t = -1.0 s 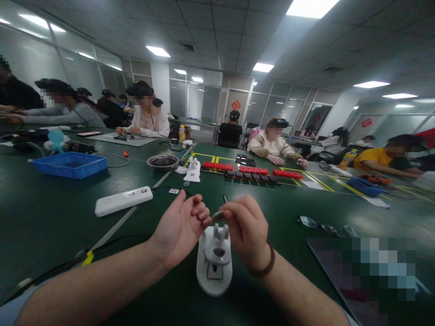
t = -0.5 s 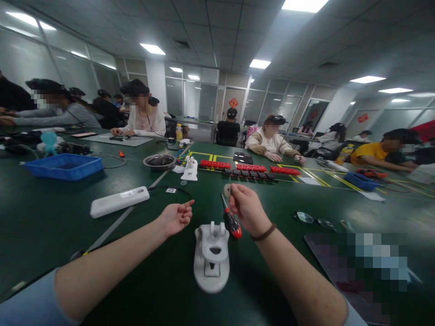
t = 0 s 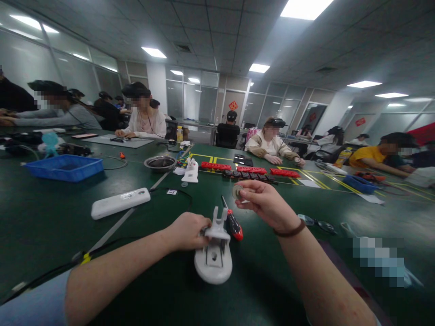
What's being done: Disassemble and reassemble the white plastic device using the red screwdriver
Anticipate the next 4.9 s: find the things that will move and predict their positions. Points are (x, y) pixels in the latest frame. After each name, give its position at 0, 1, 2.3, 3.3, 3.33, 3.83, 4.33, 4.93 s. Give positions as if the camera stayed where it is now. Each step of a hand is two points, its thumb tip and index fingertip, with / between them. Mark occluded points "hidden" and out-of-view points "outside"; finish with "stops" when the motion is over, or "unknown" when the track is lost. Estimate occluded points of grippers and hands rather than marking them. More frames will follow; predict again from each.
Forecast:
white plastic device base: (214, 254) (205, 245) (214, 248) (217, 252) stops
red and black screwdriver: (232, 222) (232, 222) (232, 222) (282, 177) (292, 170) (323, 192) (319, 210) (322, 209)
white forked plastic bracket: (220, 218) (210, 214) hidden hidden hidden hidden hidden hidden
round metal washer: (237, 192) (212, 234) hidden hidden hidden hidden hidden hidden
small dark screw: hidden hidden hidden hidden hidden (222, 193) (225, 202) (226, 200)
left hand: (211, 237)/(210, 233) (208, 234)/(197, 238) (210, 235)/(204, 240) (194, 198)/(195, 190) (193, 192)/(194, 184) (216, 188)/(223, 183) (223, 192)/(222, 181) (222, 191)/(223, 182)
right hand: (240, 193)/(238, 186) (218, 236)/(218, 238) (218, 234)/(216, 216) (277, 180)/(271, 170) (285, 178)/(280, 167) (324, 189)/(298, 185) (331, 198)/(313, 205) (321, 197)/(313, 202)

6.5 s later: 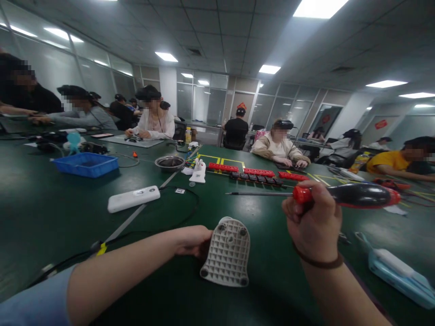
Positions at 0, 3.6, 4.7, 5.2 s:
white plastic device base: (227, 253) (215, 252) (221, 273) (222, 270)
red and black screwdriver: (330, 195) hidden (254, 225) (254, 225)
white forked plastic bracket: hidden (217, 222) hidden (253, 208)
left hand: (226, 238)/(226, 248) (214, 240)/(224, 238) (212, 276)/(232, 249) (215, 273)/(218, 211)

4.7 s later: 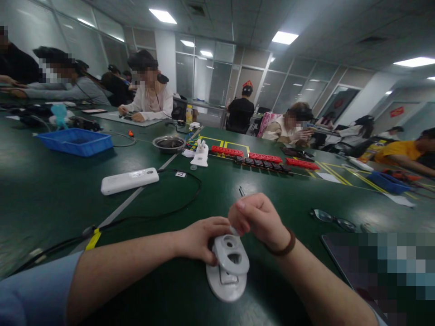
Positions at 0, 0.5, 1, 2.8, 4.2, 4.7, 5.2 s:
white plastic device base: (228, 268) (229, 265) (237, 224) (223, 221) (226, 236) stops
white forked plastic bracket: hidden (259, 196) (276, 213) (276, 213) (235, 202) (233, 209) (231, 207)
left hand: (216, 266)/(238, 239) (220, 263)/(224, 199) (227, 213)/(219, 166) (193, 189)/(206, 190) (217, 226)/(225, 209) (218, 227)/(226, 209) (217, 225)/(221, 213)
right hand: (237, 199)/(246, 228) (258, 192)/(260, 198) (233, 190)/(221, 199) (232, 199)/(228, 202) (229, 209)/(229, 197) (250, 182)/(234, 190) (231, 183)/(227, 208)

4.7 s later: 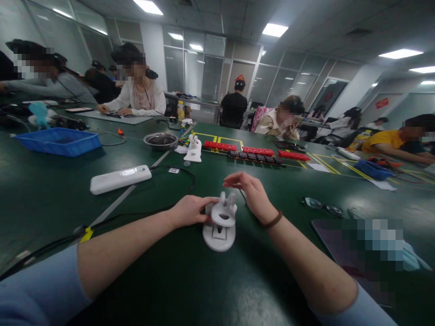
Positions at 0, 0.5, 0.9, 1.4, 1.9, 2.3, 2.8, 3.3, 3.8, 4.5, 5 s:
white plastic device base: (220, 227) (221, 227) (221, 227) (221, 231) (221, 231) (221, 231) (221, 231) (221, 226) (217, 197) (215, 200) (216, 203)
white forked plastic bracket: (227, 201) (225, 200) (225, 200) (224, 200) (229, 207) (229, 207) (229, 207) (228, 196) (218, 172) (216, 172) (220, 176)
round metal washer: hidden hidden hidden hidden (194, 196) (202, 202) (248, 166) (241, 181) (222, 189) stops
left hand: (212, 219)/(220, 202) (211, 217)/(215, 206) (212, 218)/(214, 206) (197, 190)/(211, 194) (188, 154)/(220, 171) (204, 166)/(229, 173) (197, 174)/(202, 174) (217, 211)/(216, 202) (218, 189)/(207, 198) (213, 195)/(206, 197) (215, 198)/(208, 202)
right hand: (240, 172)/(226, 181) (222, 175)/(219, 199) (221, 177)/(219, 200) (220, 180)/(219, 200) (228, 186)/(224, 174) (196, 210)/(202, 198) (241, 169)/(245, 174) (241, 182)/(241, 188) (225, 194)/(225, 197) (224, 194)/(224, 182) (225, 199)/(224, 186)

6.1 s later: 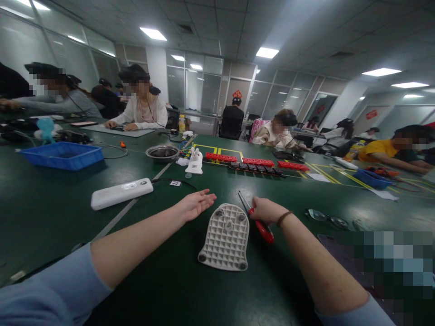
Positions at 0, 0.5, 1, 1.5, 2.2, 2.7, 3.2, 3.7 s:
red and black screwdriver: (258, 222) (298, 161) (329, 162) (352, 183) (339, 177) (330, 175) (329, 174) (328, 172)
left hand: (207, 197)/(209, 191) (207, 179)/(209, 189) (224, 183)/(219, 200) (220, 195)/(220, 208) (228, 198)/(220, 205) (222, 194)/(224, 203) (210, 190)/(212, 186) (218, 203)/(208, 222)
right hand: (252, 215)/(253, 208) (282, 168)/(281, 154) (331, 155)/(310, 159) (353, 167)/(328, 178) (321, 168)/(314, 175) (312, 162)/(300, 173) (311, 163)/(299, 170) (306, 162)/(295, 170)

